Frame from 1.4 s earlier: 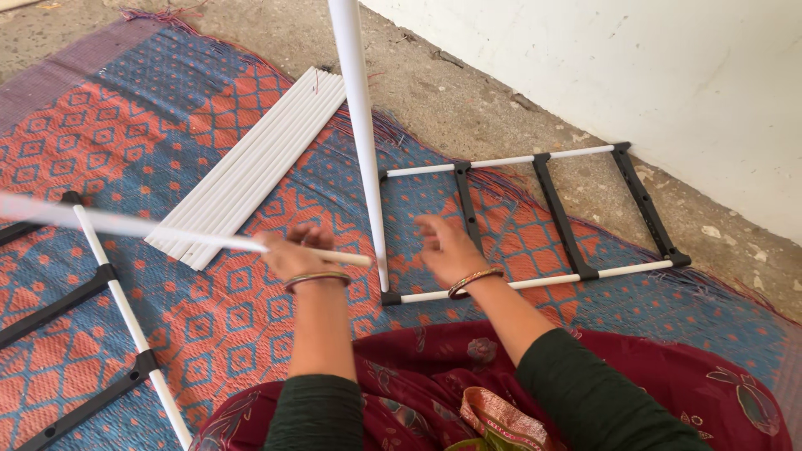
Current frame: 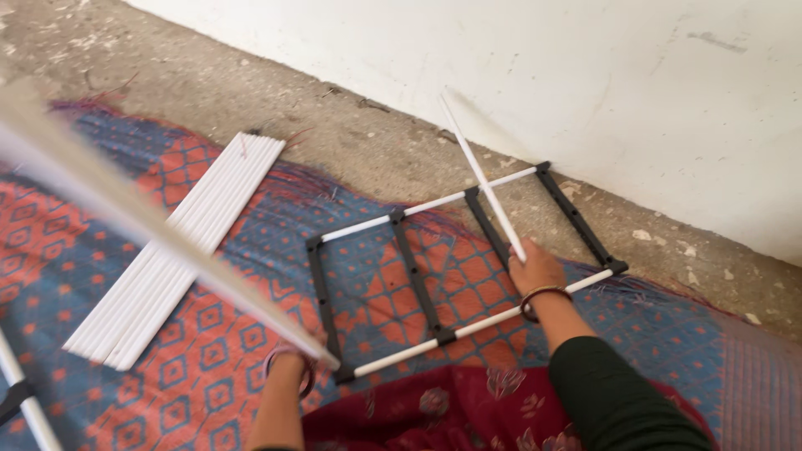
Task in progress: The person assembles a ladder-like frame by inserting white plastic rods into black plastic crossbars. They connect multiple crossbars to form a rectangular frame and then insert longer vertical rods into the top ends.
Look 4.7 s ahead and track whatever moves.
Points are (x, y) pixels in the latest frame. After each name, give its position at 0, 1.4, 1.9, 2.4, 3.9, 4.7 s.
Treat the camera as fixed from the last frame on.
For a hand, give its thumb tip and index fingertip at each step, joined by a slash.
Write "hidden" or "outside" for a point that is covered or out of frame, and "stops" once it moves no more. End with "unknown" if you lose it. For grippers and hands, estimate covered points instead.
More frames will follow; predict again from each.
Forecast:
ladder-like frame with black crossbars: (457, 266) (568, 279) (557, 275) (544, 260) stops
long white plastic rod: (163, 232) (328, 128) (336, 154) (335, 151) (325, 136) (347, 147)
long white plastic rod: (484, 182) (467, 150) (406, 183) (453, 134) (387, 130) (431, 122)
left hand: (318, 331)/(317, 325) (405, 263)/(403, 251) (399, 232)/(405, 258) (404, 237)/(403, 265) (404, 239)/(404, 268) (413, 195)/(411, 166)
right hand: (512, 255)/(517, 251) (505, 248)/(501, 245) (440, 251)/(444, 260) (422, 175)/(436, 191) (384, 203)/(404, 213) (400, 203)/(404, 215)

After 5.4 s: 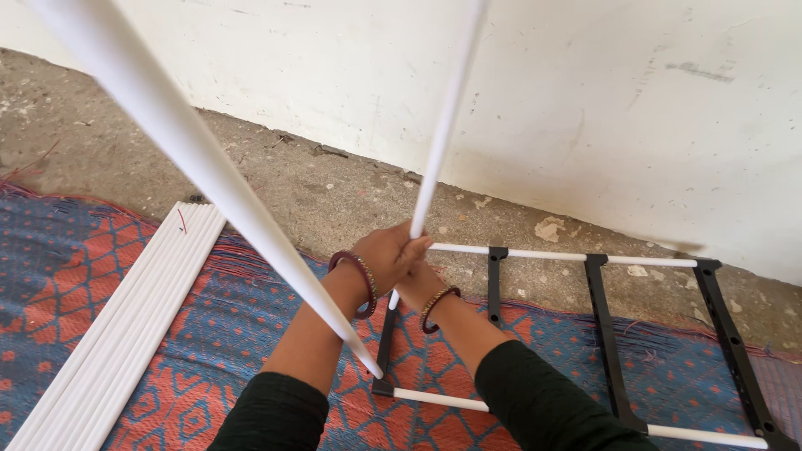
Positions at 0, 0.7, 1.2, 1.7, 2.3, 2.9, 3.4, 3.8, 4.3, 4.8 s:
long white plastic rod: (238, 207) (238, 207) (238, 207) (238, 207) (238, 207) (238, 207) (249, 416) (290, 371) (313, 306) (280, 443)
long white plastic rod: (436, 157) (361, 157) (339, 162) (349, 162) (356, 145) (375, 188) (350, 229) (357, 235) (377, 209) (379, 258)
left hand: (429, 239)/(420, 246) (391, 227)/(387, 235) (378, 227)/(378, 235) (382, 233)/(382, 242) (390, 237)/(390, 240) (101, 37)/(238, 63) outside/(239, 84) outside/(306, 87) outside/(352, 81) (314, 114)/(296, 217)
right hand: (389, 270)/(388, 268) (367, 270)/(374, 262) (367, 281)/(368, 273) (352, 82)/(306, 118) (364, 96)/(349, 161) (400, 92)/(379, 163) (372, 50)/(313, 133) outside outside outside/(354, 28)

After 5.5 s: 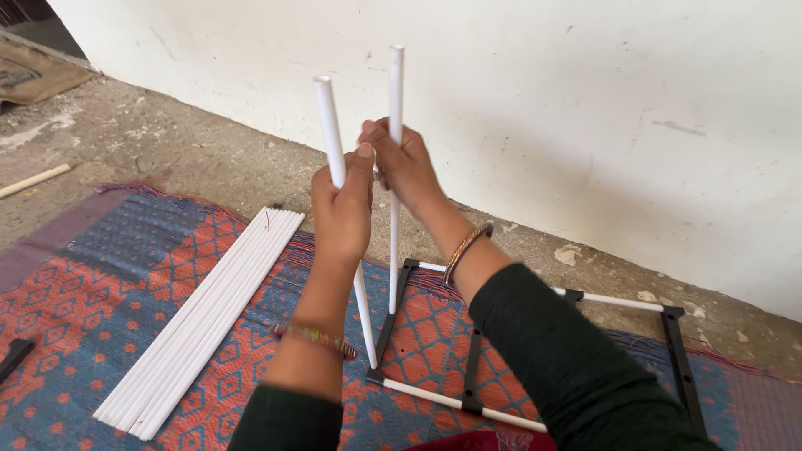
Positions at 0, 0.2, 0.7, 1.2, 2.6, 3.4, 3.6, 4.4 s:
long white plastic rod: (353, 251) (356, 241) (348, 228) (352, 249) (357, 250) (346, 255) stops
long white plastic rod: (395, 200) (366, 189) (367, 179) (380, 211) stops
left hand: (370, 140)/(381, 185) (378, 156)/(379, 196) (372, 154)/(375, 191) (371, 158)/(372, 197) (371, 229)/(375, 262) (348, 361)/(336, 309) (309, 375)/(301, 332) (240, 372)/(221, 342)
right hand: (369, 119)/(363, 148) (328, 134)/(336, 160) (344, 141)/(339, 156) (444, 180)/(425, 203) (524, 271)/(526, 294) (474, 311)/(474, 319) (439, 344)/(438, 338) (430, 344)/(432, 331)

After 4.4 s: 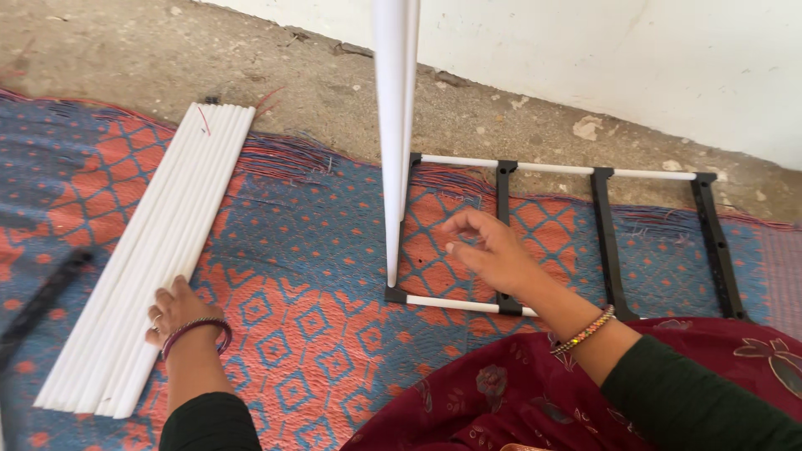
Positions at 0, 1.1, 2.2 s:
bunch of three white rods: (183, 261) (268, 266) (253, 248)
left hand: (212, 311)/(178, 281) (274, 290)/(253, 298) (278, 267)/(254, 278)
right hand: (449, 248)/(447, 233) (466, 249)/(463, 231) (477, 266)/(472, 252)

